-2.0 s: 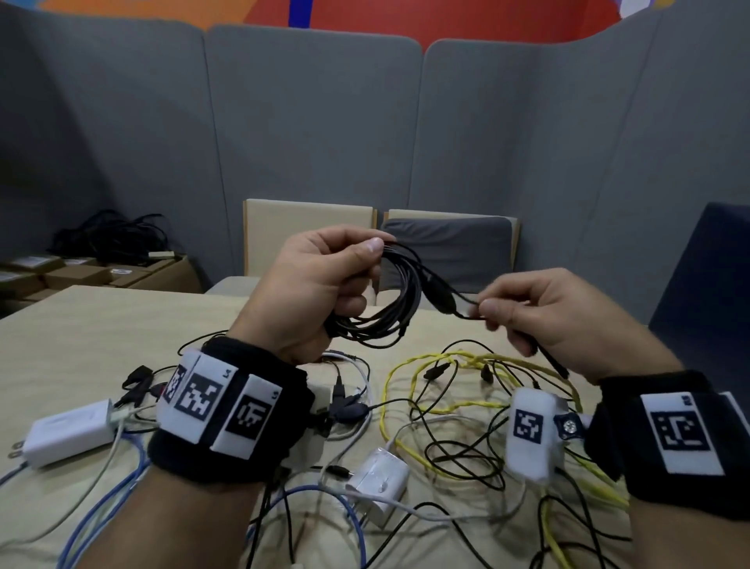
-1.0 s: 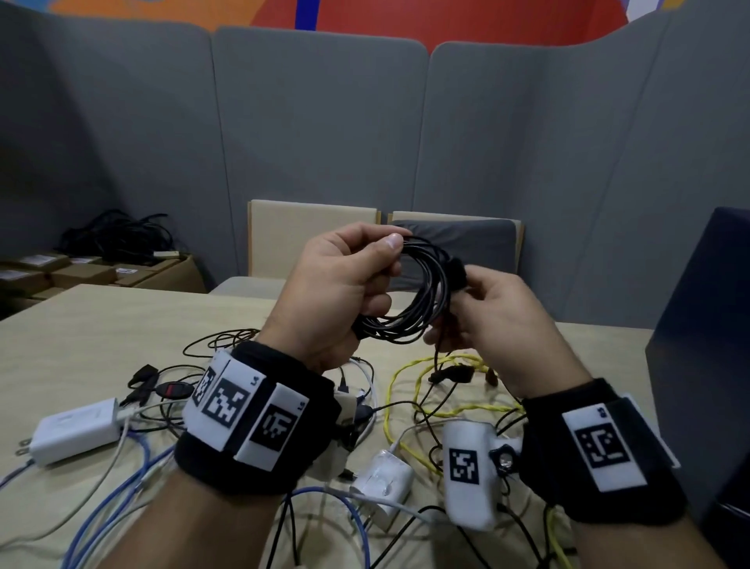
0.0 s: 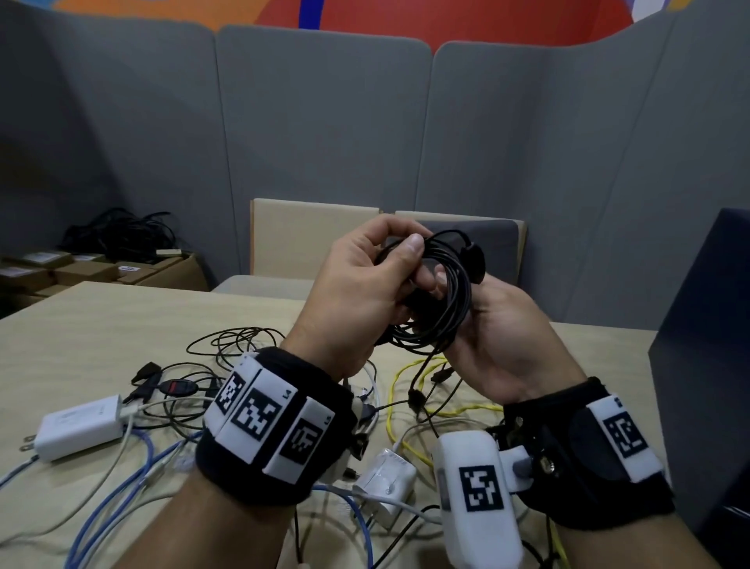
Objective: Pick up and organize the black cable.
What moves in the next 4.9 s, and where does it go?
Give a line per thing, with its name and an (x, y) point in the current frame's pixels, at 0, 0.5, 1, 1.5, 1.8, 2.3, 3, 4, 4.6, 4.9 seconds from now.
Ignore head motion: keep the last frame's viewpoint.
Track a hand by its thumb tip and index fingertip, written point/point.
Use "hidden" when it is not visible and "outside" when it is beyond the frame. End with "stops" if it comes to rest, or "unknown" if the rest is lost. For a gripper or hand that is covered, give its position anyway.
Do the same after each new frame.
black cable with inline control: (434, 291) (431, 288) (401, 284) (391, 283) (419, 292) (429, 296) (435, 289) (390, 293) (416, 275) (402, 294)
left hand: (417, 239)/(430, 240) (417, 244)/(429, 242) (378, 230)/(390, 241) (363, 231)/(368, 237) (396, 232)/(396, 241) (398, 230)/(402, 238) (409, 233)/(411, 238) (367, 227)/(359, 232) (408, 228)/(405, 215) (392, 225)/(395, 230)
right hand: (433, 274)/(415, 253) (458, 242)/(409, 236) (385, 299)/(406, 258) (567, 186)/(565, 204) (500, 251)/(505, 256) (470, 247)/(412, 286) (453, 264)/(461, 263) (389, 274)/(391, 271) (433, 253)/(431, 257) (405, 289)/(399, 286)

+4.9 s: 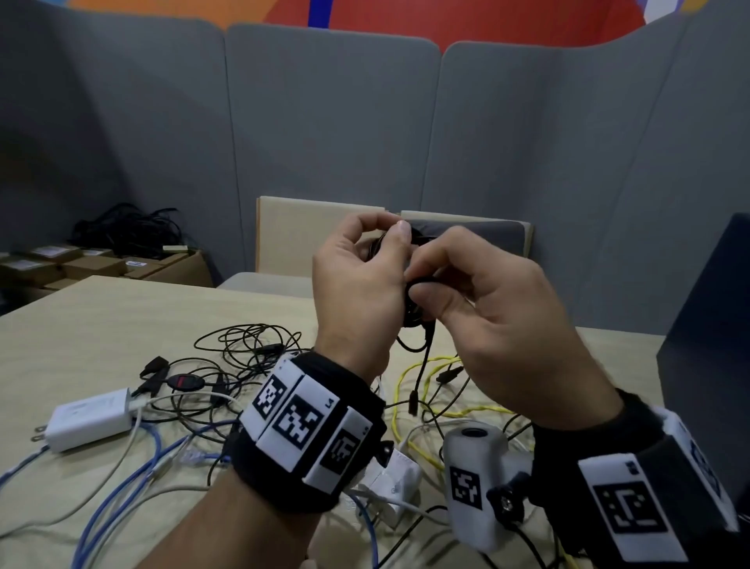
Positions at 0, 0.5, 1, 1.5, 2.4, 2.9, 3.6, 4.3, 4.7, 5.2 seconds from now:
black cable with inline control: (412, 293) (508, 333) (453, 284) (447, 286) (429, 285) (383, 271) (448, 293) (458, 279) (479, 294) outside
left hand: (403, 224)/(406, 228) (487, 283)/(491, 295) (407, 228)/(411, 238) (407, 233)/(420, 241) (398, 237)/(403, 247) (357, 228)/(366, 237) (428, 237)/(432, 239) (456, 265)/(424, 242) (459, 271)/(431, 249) (685, 515)/(647, 492)
right hand: (416, 288)/(411, 285) (620, 189)/(621, 197) (443, 293)/(450, 287) (454, 292)/(431, 287) (419, 290)/(418, 270) (376, 308)/(361, 298) (457, 275)/(456, 256) (469, 265)/(481, 251) (494, 268)/(499, 263) (725, 527)/(736, 527)

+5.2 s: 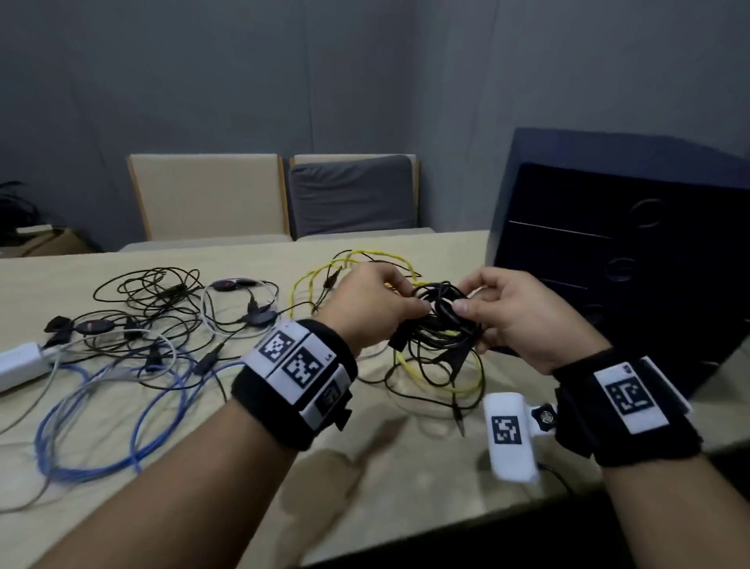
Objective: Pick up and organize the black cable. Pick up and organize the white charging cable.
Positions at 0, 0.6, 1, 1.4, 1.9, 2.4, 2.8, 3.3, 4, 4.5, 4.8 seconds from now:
black cable with inline control: (441, 323) (573, 413) (570, 422) (570, 422) (570, 422) (570, 422) (570, 422) (570, 422) hidden hidden hidden
thin black audio jack cable: (410, 381) (410, 381) (410, 381) (410, 381) (410, 381) (370, 363) (322, 245) (257, 209) (200, 182) (235, 174) (257, 184)
left hand: (432, 303)/(413, 296) (556, 398)/(527, 379) (550, 369)/(522, 371) (466, 305)/(444, 302) (345, 364)/(331, 357) (337, 367)/(335, 325) (331, 267)/(334, 262) (275, 140)/(297, 195) (208, 211)/(196, 190) (213, 232)/(265, 197) (267, 177)/(283, 148)
right hand: (452, 305)/(455, 303) (570, 391)/(581, 389) (571, 400)/(573, 368) (514, 348)/(520, 338) (375, 395)/(371, 365) (374, 328)/(375, 332) (377, 198)/(383, 216) (360, 210)/(374, 160) (309, 170)/(308, 192) (272, 133)/(267, 145) (276, 144)/(268, 157)

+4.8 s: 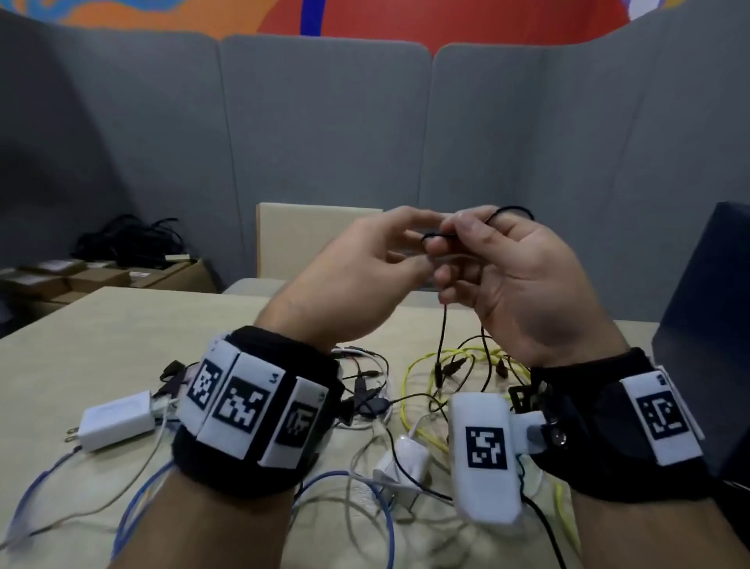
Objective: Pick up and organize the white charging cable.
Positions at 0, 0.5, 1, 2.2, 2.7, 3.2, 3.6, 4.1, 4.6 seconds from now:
thin black audio jack cable: (445, 276) (402, 305) (427, 315) (389, 252) (348, 255) (406, 287) (408, 292) (372, 247) (356, 248)
left hand: (432, 255)/(456, 222) (399, 255)/(405, 282) (407, 269)/(409, 299) (405, 266)/(422, 197) (357, 233)/(360, 180) (417, 281)/(446, 297) (422, 272)/(466, 269) (375, 229)/(377, 174) (361, 223)/(343, 159)
right hand: (462, 220)/(444, 233) (435, 261)/(463, 279) (436, 252)/(442, 270) (439, 250)/(433, 271) (382, 302)/(379, 315) (450, 223)/(452, 247) (456, 223)/(463, 253) (404, 286)/(398, 306) (384, 321)/(380, 334)

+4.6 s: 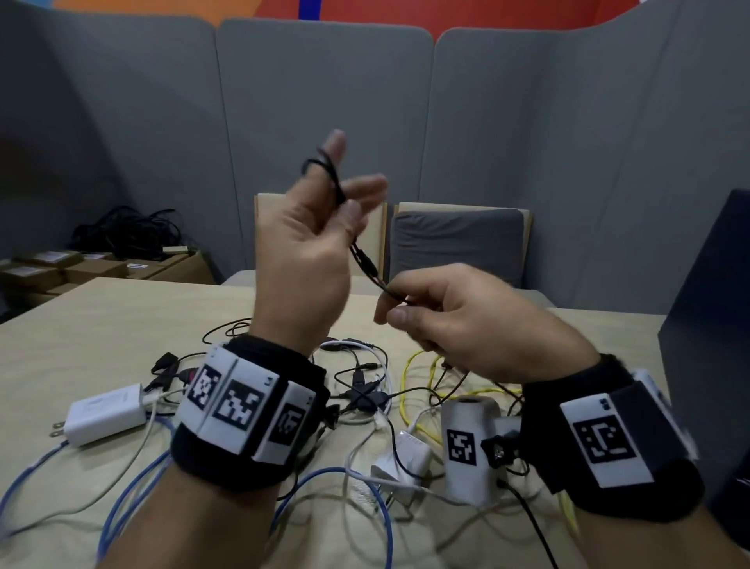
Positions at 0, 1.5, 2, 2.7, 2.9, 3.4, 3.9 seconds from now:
thin black audio jack cable: (346, 217) (296, 182) (401, 250) (370, 206) (350, 206) (335, 199) (442, 273)
left hand: (358, 206)/(339, 137) (291, 164)/(252, 117) (413, 262)/(437, 214) (361, 180)/(394, 139) (342, 175)/(351, 137) (354, 211)/(335, 155) (436, 261)/(464, 287)
right hand: (383, 311)/(378, 325) (404, 303)/(406, 319) (456, 209)/(455, 230) (422, 243)/(415, 267) (400, 277)/(408, 293) (399, 275)/(410, 291) (467, 202)/(470, 222)

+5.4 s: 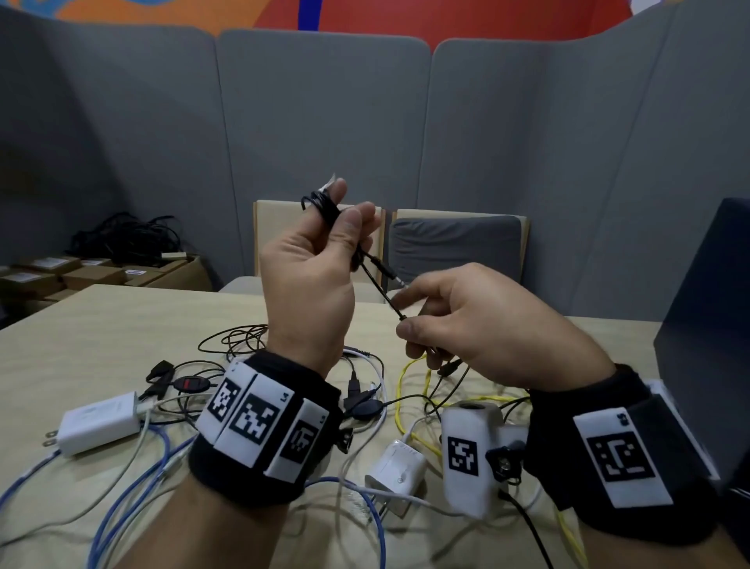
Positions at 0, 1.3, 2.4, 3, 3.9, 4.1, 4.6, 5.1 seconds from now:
thin black audio jack cable: (337, 229) (421, 308) (412, 285) (406, 278) (415, 303) (420, 292) (453, 291) (608, 489)
left hand: (354, 211)/(349, 188) (440, 293)/(448, 308) (415, 255)/(418, 246) (400, 252)/(402, 243) (423, 275)/(431, 254) (409, 269)/(412, 230) (444, 279)/(441, 248) (585, 457)/(610, 437)
right hand: (389, 323)/(386, 312) (422, 242)/(429, 253) (418, 270)/(436, 246) (404, 267)/(419, 257) (420, 283)/(436, 268) (440, 270)/(445, 262) (470, 261)/(483, 255) (621, 443)/(654, 444)

